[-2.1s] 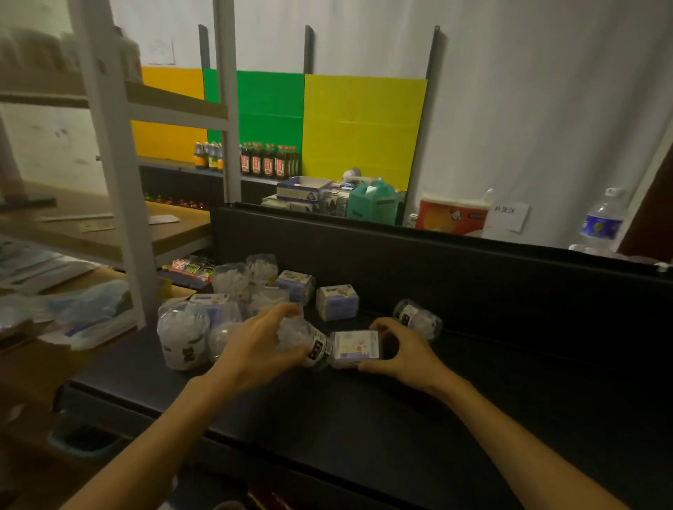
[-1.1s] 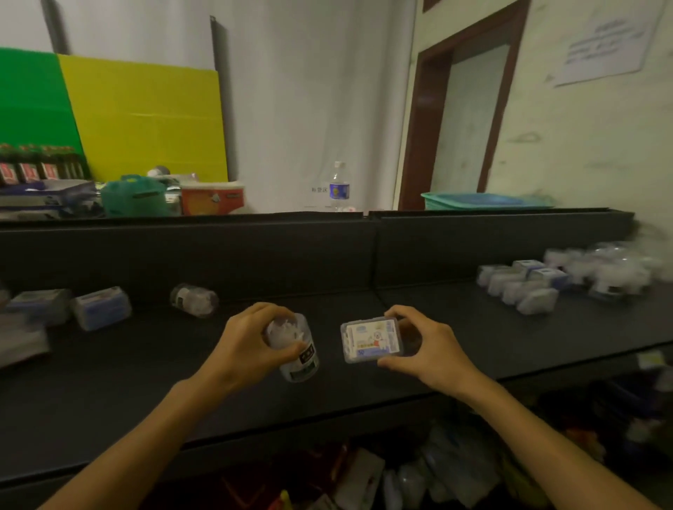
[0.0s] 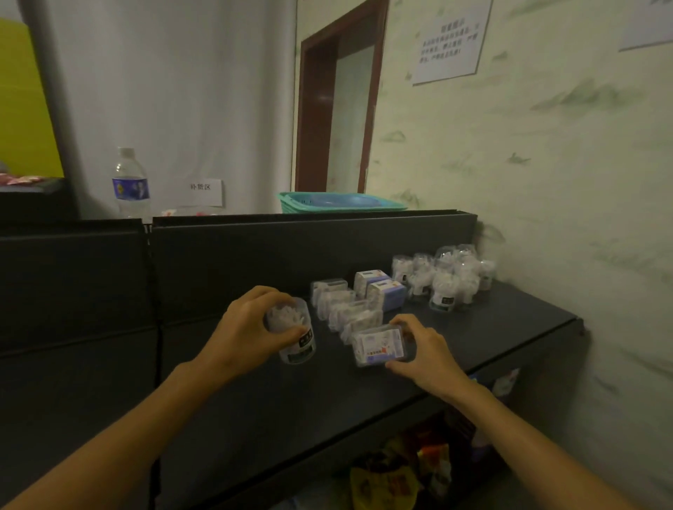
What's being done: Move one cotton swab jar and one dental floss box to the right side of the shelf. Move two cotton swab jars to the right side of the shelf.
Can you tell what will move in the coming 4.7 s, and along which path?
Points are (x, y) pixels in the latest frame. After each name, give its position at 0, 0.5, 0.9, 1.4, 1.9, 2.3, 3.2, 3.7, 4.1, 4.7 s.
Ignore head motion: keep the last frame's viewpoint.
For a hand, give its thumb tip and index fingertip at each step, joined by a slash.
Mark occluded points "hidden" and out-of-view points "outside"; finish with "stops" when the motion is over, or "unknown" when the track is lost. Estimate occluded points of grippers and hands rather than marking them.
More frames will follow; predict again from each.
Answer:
small clear cotton swab jar with black label: (291, 330) (333, 275) (389, 261) (474, 297) (503, 309) (501, 302) (488, 307) stops
left hand: (298, 329)/(296, 299) (340, 276)/(334, 253) (396, 263)/(389, 241) (483, 293)/(468, 273) (518, 306)/(494, 292) (508, 304)/(491, 284) (315, 367)/(279, 327) outside outside unknown
right hand: (385, 365)/(388, 326) (386, 341)/(386, 305) (438, 300)/(433, 274) (499, 281)/(489, 257) (537, 292)/(521, 271) (523, 280)/(510, 256) (344, 334)/(319, 291) outside outside outside

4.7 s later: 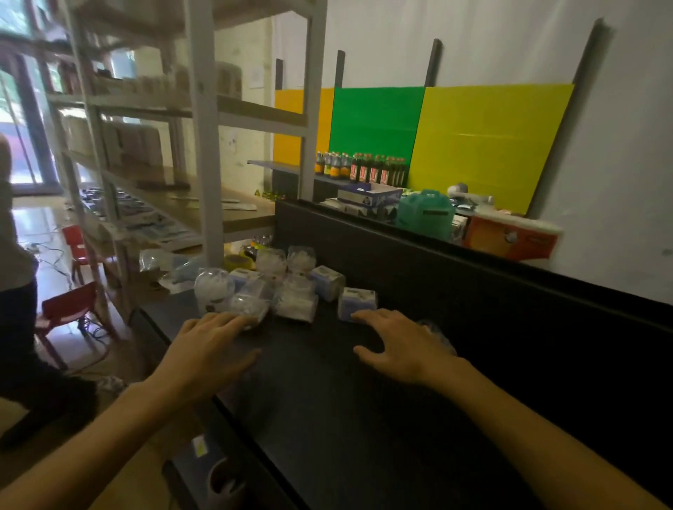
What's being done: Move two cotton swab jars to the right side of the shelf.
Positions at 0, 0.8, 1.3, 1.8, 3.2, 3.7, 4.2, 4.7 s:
wide clear cotton swab jar with domed lid: (213, 290) (213, 290) (205, 296) (204, 305) hidden hidden hidden hidden
wide clear cotton swab jar with domed lid: (248, 308) (248, 308) (236, 308) (263, 324) hidden hidden hidden hidden
left hand: (265, 350)/(263, 312) (206, 283)/(217, 258) (200, 296)/(211, 264) (191, 309)/(213, 271) unknown
right hand: (352, 347)/(348, 307) (233, 328)/(239, 280) (215, 323)/(237, 280) (251, 307)/(278, 291) unknown

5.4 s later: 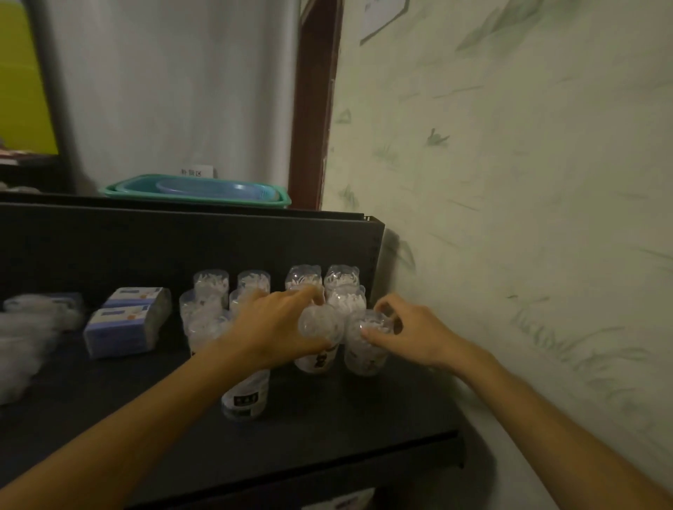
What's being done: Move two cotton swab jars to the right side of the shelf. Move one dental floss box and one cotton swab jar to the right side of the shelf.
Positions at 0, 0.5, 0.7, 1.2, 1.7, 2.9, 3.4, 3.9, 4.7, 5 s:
left hand: (334, 336)/(325, 297) (322, 334)/(313, 289) (279, 318)/(268, 271) outside unknown
right hand: (360, 330)/(372, 310) (351, 314)/(356, 278) (311, 290)/(314, 250) outside unknown

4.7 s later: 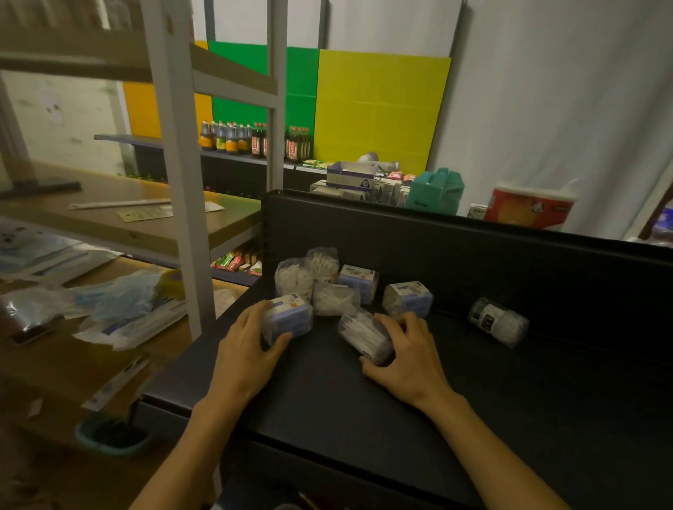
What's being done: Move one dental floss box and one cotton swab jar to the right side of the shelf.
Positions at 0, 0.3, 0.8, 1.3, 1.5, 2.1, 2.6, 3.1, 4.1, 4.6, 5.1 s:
blue and white dental floss box: (286, 319) (306, 327) (494, 367) outside outside outside outside outside outside stops
small clear cotton swab jar with black label: (366, 336) (403, 325) (598, 384) outside outside outside outside outside outside outside outside
left hand: (289, 337)/(270, 300) (298, 349)/(294, 313) (496, 404)/(490, 352) outside outside outside outside outside outside outside outside
right hand: (358, 361)/(375, 310) (391, 347)/(413, 315) (599, 413)/(615, 381) outside outside unknown

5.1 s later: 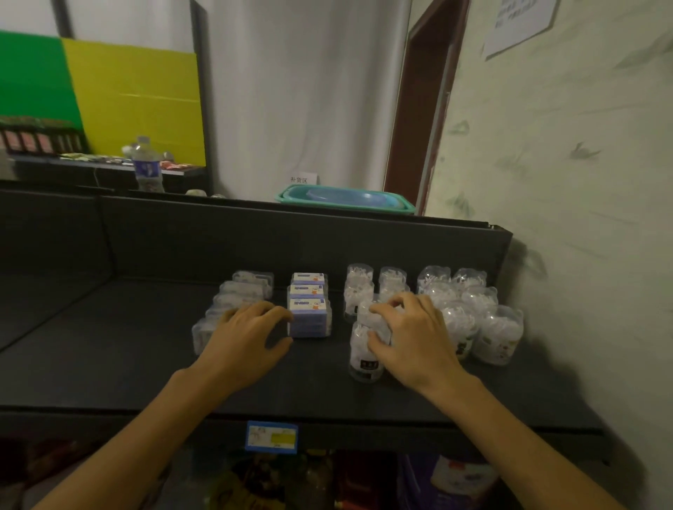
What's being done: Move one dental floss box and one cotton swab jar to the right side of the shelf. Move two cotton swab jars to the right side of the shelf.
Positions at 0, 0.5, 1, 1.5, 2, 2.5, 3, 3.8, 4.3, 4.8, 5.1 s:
left hand: (293, 340)/(296, 313) (113, 323)/(122, 289) outside outside outside outside outside outside outside outside outside
right hand: (367, 330)/(368, 303) (169, 303)/(186, 265) outside outside outside outside outside outside outside outside outside

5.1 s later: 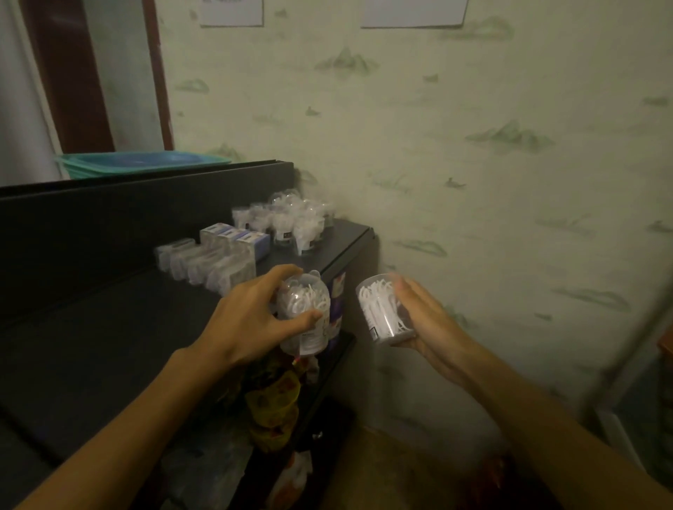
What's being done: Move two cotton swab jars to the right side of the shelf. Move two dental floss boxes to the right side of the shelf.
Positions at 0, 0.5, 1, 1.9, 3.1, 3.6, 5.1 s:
wide clear cotton swab jar with domed lid: (304, 313) (323, 253) (319, 237) (313, 240) (345, 195) (335, 224) hidden
small clear cotton swab jar with black label: (385, 309) (383, 255) (366, 235) (337, 238) (332, 242) (332, 242) hidden
left hand: (321, 317)/(306, 268) (336, 245)/(324, 221) (337, 228)/(318, 208) (335, 231)/(308, 213) (362, 191)/(344, 173) (348, 217)/(334, 199) outside
right hand: (395, 278)/(379, 273) (383, 235)/(376, 234) (368, 218)/(362, 213) (341, 229)/(335, 218) (361, 205)/(358, 195) (360, 209)/(353, 200) (113, 395)/(22, 366)

